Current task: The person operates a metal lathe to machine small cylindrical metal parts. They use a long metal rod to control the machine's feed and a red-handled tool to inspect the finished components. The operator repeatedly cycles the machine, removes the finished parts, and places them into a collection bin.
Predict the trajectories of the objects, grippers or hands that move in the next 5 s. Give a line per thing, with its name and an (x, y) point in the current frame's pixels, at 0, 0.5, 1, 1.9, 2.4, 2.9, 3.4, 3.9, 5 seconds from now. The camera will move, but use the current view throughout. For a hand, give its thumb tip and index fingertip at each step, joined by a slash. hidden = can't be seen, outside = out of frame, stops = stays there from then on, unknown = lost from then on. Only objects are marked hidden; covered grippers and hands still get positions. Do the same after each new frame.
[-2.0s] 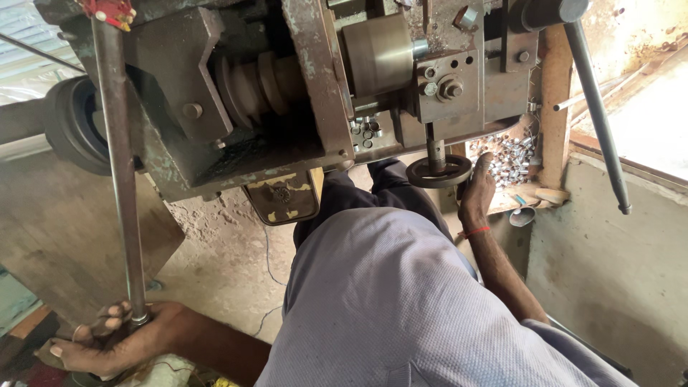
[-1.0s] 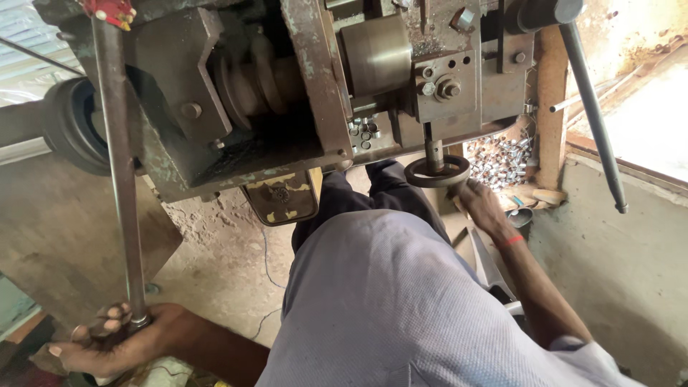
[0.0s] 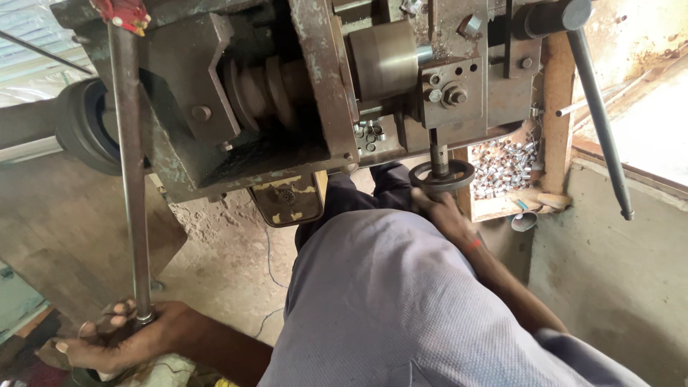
left hand: (104, 326)/(62, 342) (120, 309)/(66, 344) (106, 320)/(61, 342) (100, 342)/(68, 344) (122, 311)/(68, 350) (101, 320)/(61, 339) (74, 357)/(86, 330) (111, 324)/(77, 338) (109, 321)/(67, 344)
right hand: (416, 192)/(417, 203) (494, 162)/(457, 170) (472, 174)/(449, 191) (430, 178)/(424, 176) (415, 189)/(412, 189) (492, 163)/(459, 183) (491, 164)/(456, 176) (462, 188)/(453, 191) (438, 181)/(432, 205)

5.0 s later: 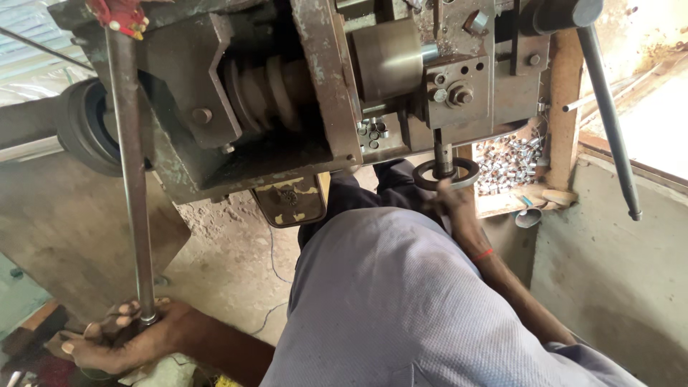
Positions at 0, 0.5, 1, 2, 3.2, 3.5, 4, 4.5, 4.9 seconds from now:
left hand: (113, 319)/(71, 342) (97, 340)/(69, 336) (115, 319)/(78, 341) (99, 343)/(72, 336) (69, 354)/(87, 328) (70, 351)/(82, 327) (130, 315)/(94, 352) (122, 315)/(79, 344) (73, 354)/(81, 326)
right hand: (444, 179)/(437, 202) (502, 161)/(467, 183) (430, 186)/(429, 184) (441, 190)/(433, 186) (498, 161)/(468, 178) (408, 185)/(406, 180) (431, 181)/(423, 172) (459, 185)/(449, 180) (471, 172)/(449, 182)

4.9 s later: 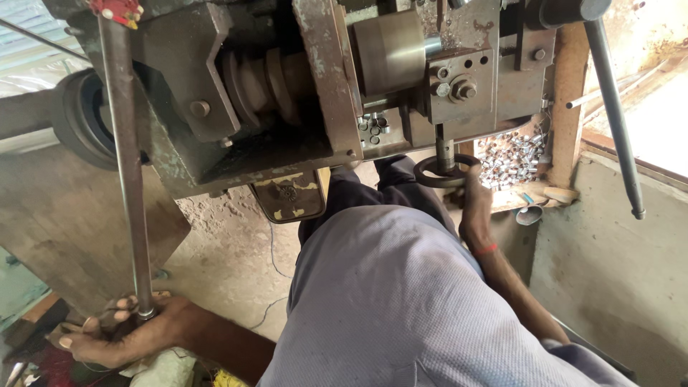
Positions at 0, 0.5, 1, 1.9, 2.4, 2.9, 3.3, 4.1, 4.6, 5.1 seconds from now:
left hand: (72, 346)/(80, 318) (71, 342)/(90, 318) (90, 345)/(85, 320) (83, 348)/(92, 318) (121, 302)/(63, 339) (134, 304)/(85, 339) (136, 307)/(91, 340) (98, 345)/(72, 328) (143, 304)/(74, 344) (126, 304)/(72, 341)
right hand: (474, 166)/(451, 177) (501, 157)/(462, 166) (426, 179)/(424, 184) (413, 186)/(418, 190) (445, 180)/(432, 193) (505, 158)/(464, 170) (482, 168)/(460, 171) (448, 177)/(435, 171) (433, 176)/(429, 168) (501, 157)/(461, 166)

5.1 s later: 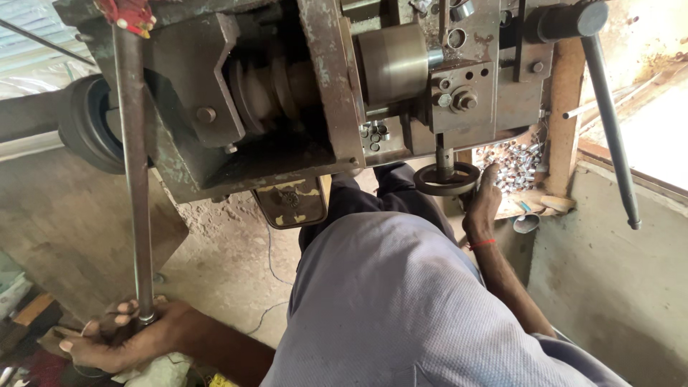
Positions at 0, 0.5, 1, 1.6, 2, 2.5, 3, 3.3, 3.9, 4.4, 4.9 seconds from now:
left hand: (125, 308)/(70, 345) (146, 302)/(79, 345) (73, 344)/(87, 320) (66, 344)/(88, 322) (142, 300)/(76, 343) (74, 351)/(95, 328) (103, 331)/(64, 347) (108, 321)/(71, 343) (130, 306)/(80, 342) (124, 305)/(65, 347) (69, 352)/(86, 326)
right hand: (498, 166)/(459, 175) (488, 173)/(463, 176) (456, 203)/(444, 206) (443, 199)/(437, 197) (450, 183)/(435, 199) (502, 169)/(462, 178) (448, 194)/(443, 191) (464, 184)/(457, 190) (419, 196)/(420, 188) (436, 190)/(429, 204) (497, 169)/(460, 180)

